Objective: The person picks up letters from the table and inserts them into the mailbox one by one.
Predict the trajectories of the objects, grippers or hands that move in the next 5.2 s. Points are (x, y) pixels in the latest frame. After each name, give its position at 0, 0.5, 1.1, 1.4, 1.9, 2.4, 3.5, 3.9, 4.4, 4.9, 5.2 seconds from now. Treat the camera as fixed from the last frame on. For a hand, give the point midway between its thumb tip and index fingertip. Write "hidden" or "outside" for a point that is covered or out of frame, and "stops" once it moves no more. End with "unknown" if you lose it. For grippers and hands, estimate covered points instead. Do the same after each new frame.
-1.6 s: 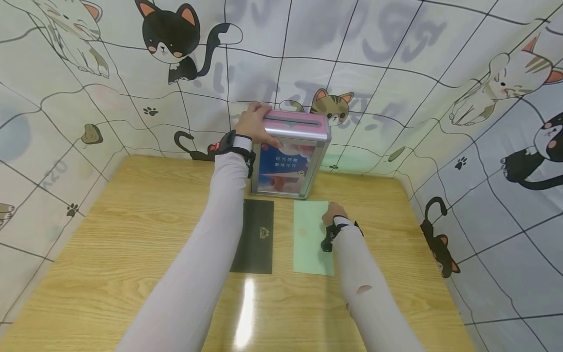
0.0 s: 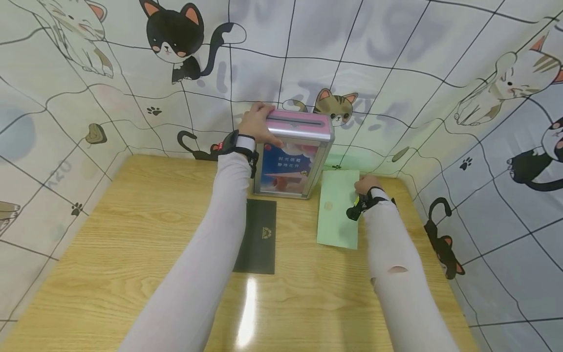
light green envelope: (339, 209) (342, 196) (352, 171) (354, 159) (357, 146) (368, 125) (384, 66) (370, 57) (334, 60) (322, 63) (317, 63)
right hand: (365, 187) (370, 176) (385, 155) (386, 148) (388, 137) (402, 112) (419, 53) (406, 39) (371, 38) (357, 40) (352, 40)

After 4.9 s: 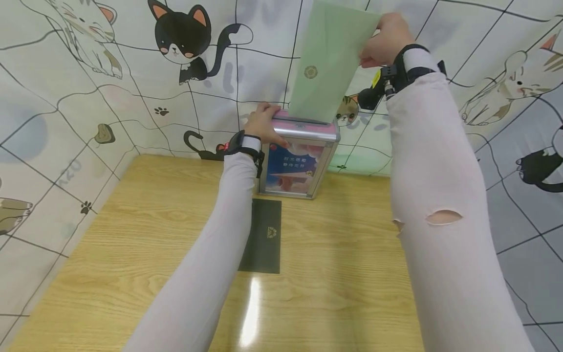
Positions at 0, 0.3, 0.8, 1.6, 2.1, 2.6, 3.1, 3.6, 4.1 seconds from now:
light green envelope: (329, 64) (324, 63) (315, 76) hidden hidden hidden hidden hidden hidden
left hand: (288, 124) (288, 124) (288, 124) (288, 124) (288, 124) (288, 124) (287, 122) (255, 135) (255, 177)
right hand: (365, 40) (359, 40) (349, 57) (334, 76) (323, 115) (317, 128) stops

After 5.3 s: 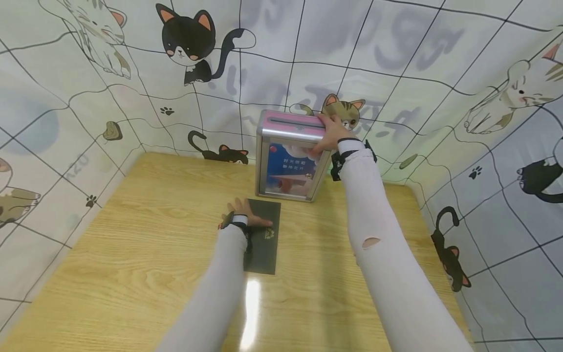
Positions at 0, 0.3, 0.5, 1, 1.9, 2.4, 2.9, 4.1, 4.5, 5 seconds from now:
black envelope with gold emblem: (260, 237) (260, 237) (259, 237) (253, 230) (251, 234) (251, 226) (253, 208) (260, 163) (263, 153) (269, 133)
left hand: (261, 211) (262, 213) (260, 214) (254, 212) (246, 208) (247, 195) (244, 187) (245, 149) (249, 136) (254, 116)

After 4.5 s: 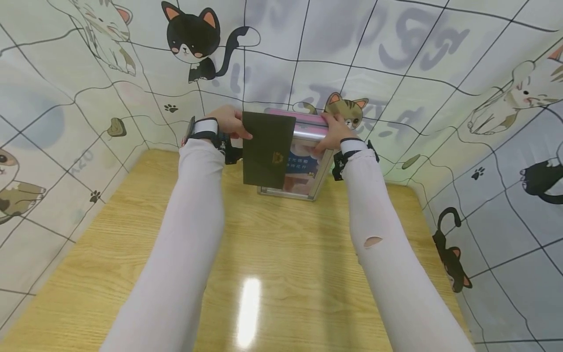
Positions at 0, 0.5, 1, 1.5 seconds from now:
black envelope with gold emblem: (267, 151) (273, 131) (281, 107) (292, 78)
left hand: (253, 134) (258, 114) (264, 89) (275, 58)

